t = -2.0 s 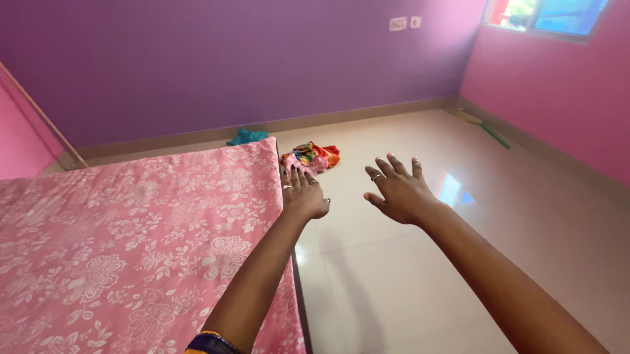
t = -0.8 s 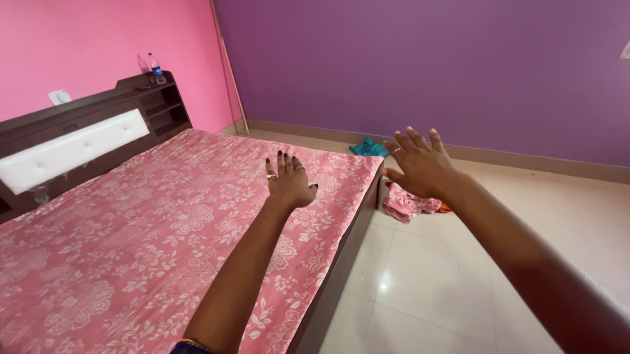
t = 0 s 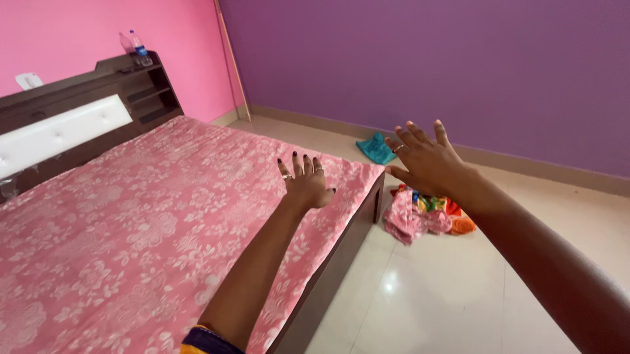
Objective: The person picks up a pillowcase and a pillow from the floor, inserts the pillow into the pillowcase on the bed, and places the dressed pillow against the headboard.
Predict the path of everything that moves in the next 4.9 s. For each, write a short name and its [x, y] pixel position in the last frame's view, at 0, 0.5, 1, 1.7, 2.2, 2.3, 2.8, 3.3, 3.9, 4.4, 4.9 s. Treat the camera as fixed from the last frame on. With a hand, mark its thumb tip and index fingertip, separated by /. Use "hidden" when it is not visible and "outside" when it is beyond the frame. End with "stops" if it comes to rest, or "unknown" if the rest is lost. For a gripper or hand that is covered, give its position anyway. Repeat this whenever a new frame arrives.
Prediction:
pink floral pillowcase: [408, 218] [408, 218] [408, 218] [408, 218] [408, 218] [408, 218] [408, 218] [408, 218] [384, 185] [375, 122] [333, 97]
left hand: [330, 191]/[313, 157] [378, 147]/[362, 124] [385, 108]/[370, 94] [381, 97]/[367, 85] [392, 106]/[383, 95] [395, 110]/[386, 99] [387, 156]/[380, 146] [374, 202]/[371, 193] [374, 171]/[366, 169] [367, 104]/[363, 100] [320, 70]/[317, 59]
right hand: [389, 170]/[390, 139] [426, 126]/[423, 106] [408, 95]/[406, 79] [393, 83]/[387, 73] [394, 101]/[388, 94] [397, 106]/[391, 101] [393, 153]/[386, 147] [384, 206]/[384, 202] [372, 167]/[368, 165] [375, 115]/[372, 107] [341, 94]/[333, 100]

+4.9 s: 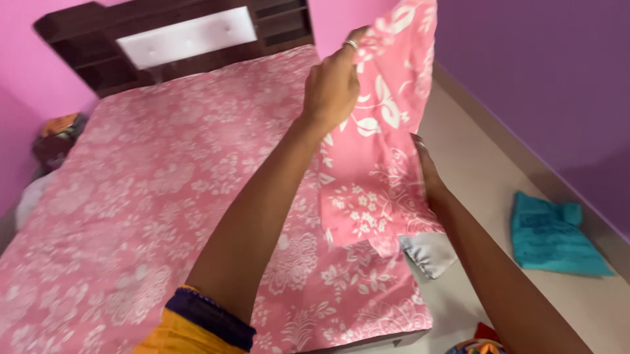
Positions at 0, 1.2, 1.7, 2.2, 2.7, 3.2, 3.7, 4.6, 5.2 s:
pink floral pillowcase: [379, 143] [333, 201] stops
white satin pillow: [425, 251] [425, 251] [425, 251] [425, 251] [361, 217] [443, 182] [422, 142] [267, 189] [225, 173]
left hand: [346, 70]/[357, 29] [344, 157]/[338, 132] [396, 212]/[390, 195] [385, 241]/[382, 227] [393, 231]/[378, 213] [401, 154]/[396, 146] [369, 92]/[365, 77] [202, 161]/[203, 151] [155, 148]/[158, 137]
right hand: [404, 147]/[394, 142] [356, 152]/[354, 143] [402, 205]/[402, 194] [396, 242]/[419, 236] [389, 216]/[388, 219] [410, 131]/[412, 141] [401, 47]/[397, 66] [240, 169]/[222, 137] [201, 146]/[199, 131]

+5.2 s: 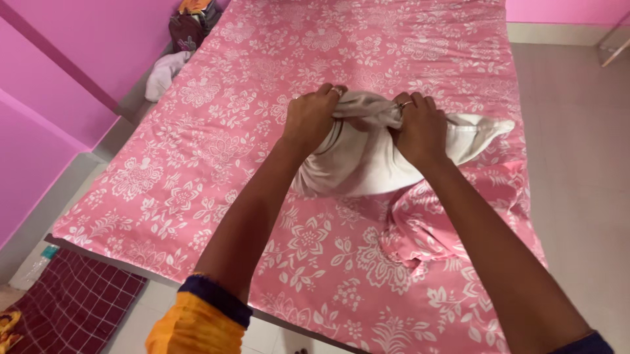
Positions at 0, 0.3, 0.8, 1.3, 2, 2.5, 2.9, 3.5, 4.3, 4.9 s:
pink floral pillowcase: [448, 214] [448, 214] [448, 214] [448, 214] [448, 214] [448, 214] [448, 214] [448, 214] [393, 231] [374, 225]
white satin pillow: [374, 152] [312, 194] [307, 254] [309, 264] [302, 277] [305, 272] [307, 277] [311, 286] [291, 316] [291, 316]
left hand: [330, 106]/[342, 91] [297, 208]/[300, 196] [322, 271]/[317, 235] [323, 261]/[322, 240] [320, 239]/[323, 226] [319, 238]/[318, 231] [315, 241]/[314, 240] [330, 251]/[326, 233] [351, 225]/[350, 208] [296, 206]/[303, 201]
right hand: [386, 125]/[397, 103] [337, 217]/[335, 195] [325, 260]/[332, 241] [329, 244]/[341, 234] [330, 222]/[338, 211] [331, 227]/[341, 217] [334, 228]/[349, 225] [392, 260]/[408, 247] [345, 221]/[352, 227] [397, 234]/[413, 229]

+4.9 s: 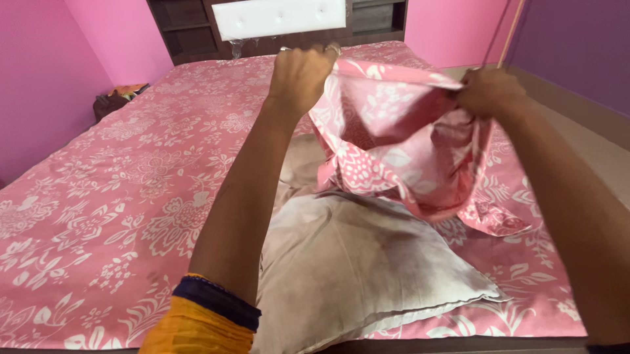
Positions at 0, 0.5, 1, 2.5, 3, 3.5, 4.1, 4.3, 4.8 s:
pink floral pillowcase: [404, 143] [411, 164] [404, 150] [182, 197] [182, 210] [182, 210] [182, 210] [182, 210] [237, 213]
white satin pillow: [349, 251] [349, 251] [349, 251] [349, 251] [318, 215] [313, 218] [338, 182] [374, 172] [392, 184]
left hand: [317, 65]/[325, 56] [406, 111]/[377, 43] [319, 100]/[306, 113] [164, 201]/[150, 181] [258, 206]/[237, 168] [286, 228]/[292, 210] [344, 206]/[350, 192] [378, 219]/[386, 205] [302, 198]/[296, 184]
right hand: [452, 98]/[466, 89] [420, 65]/[418, 53] [457, 88]/[454, 95] [270, 159]/[269, 155] [313, 180]/[323, 168] [341, 185]/[352, 176] [364, 121]/[364, 111] [388, 130]/[396, 120] [357, 164]/[356, 151]

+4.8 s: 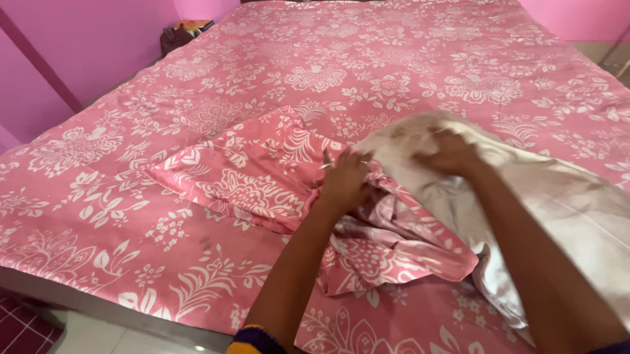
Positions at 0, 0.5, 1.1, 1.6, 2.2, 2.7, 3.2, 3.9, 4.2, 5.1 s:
pink floral pillowcase: [300, 195] [314, 197] [262, 169] [253, 162] [269, 161] [272, 160] [257, 165] [286, 176] [288, 183] [301, 178]
white satin pillow: [522, 211] [526, 199] [500, 253] [453, 227] [473, 242] [450, 247] [468, 263] [480, 253] [488, 253] [501, 256]
left hand: [375, 189]/[370, 171] [361, 174]/[355, 160] [367, 131]/[365, 130] [357, 142]/[357, 146] [403, 136]/[401, 133] [298, 202]/[295, 190] [344, 172]/[342, 163] [404, 185]/[402, 179] [369, 206]/[363, 198] [378, 193]/[369, 197]
right hand: [444, 155]/[446, 139] [504, 105]/[501, 106] [434, 205]/[425, 195] [395, 134]/[403, 134] [382, 162]/[396, 148] [382, 162]/[403, 149] [328, 263]/[330, 201] [333, 189]/[336, 175] [347, 220]/[347, 204] [355, 221]/[352, 203]

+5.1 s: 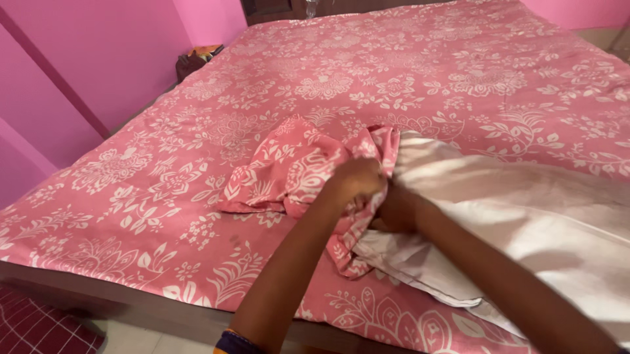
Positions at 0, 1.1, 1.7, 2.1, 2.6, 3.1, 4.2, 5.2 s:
pink floral pillowcase: [310, 177] [304, 178] [324, 170] [333, 172] [320, 181] [326, 180] [374, 170] [353, 165]
white satin pillow: [497, 231] [496, 237] [520, 245] [527, 249] [520, 255] [522, 255] [516, 256] [527, 248]
left hand: [382, 186]/[375, 191] [394, 155]/[391, 154] [454, 144]/[458, 137] [470, 156]/[458, 141] [420, 142]/[413, 134] [421, 151]/[419, 142] [380, 211]/[373, 187] [415, 195]/[408, 194]
right hand: [363, 213]/[359, 198] [410, 179]/[415, 164] [411, 191]/[412, 181] [404, 194]/[405, 185] [395, 175]/[395, 168] [397, 183]/[395, 175] [403, 165]/[410, 141] [373, 187]/[389, 169]

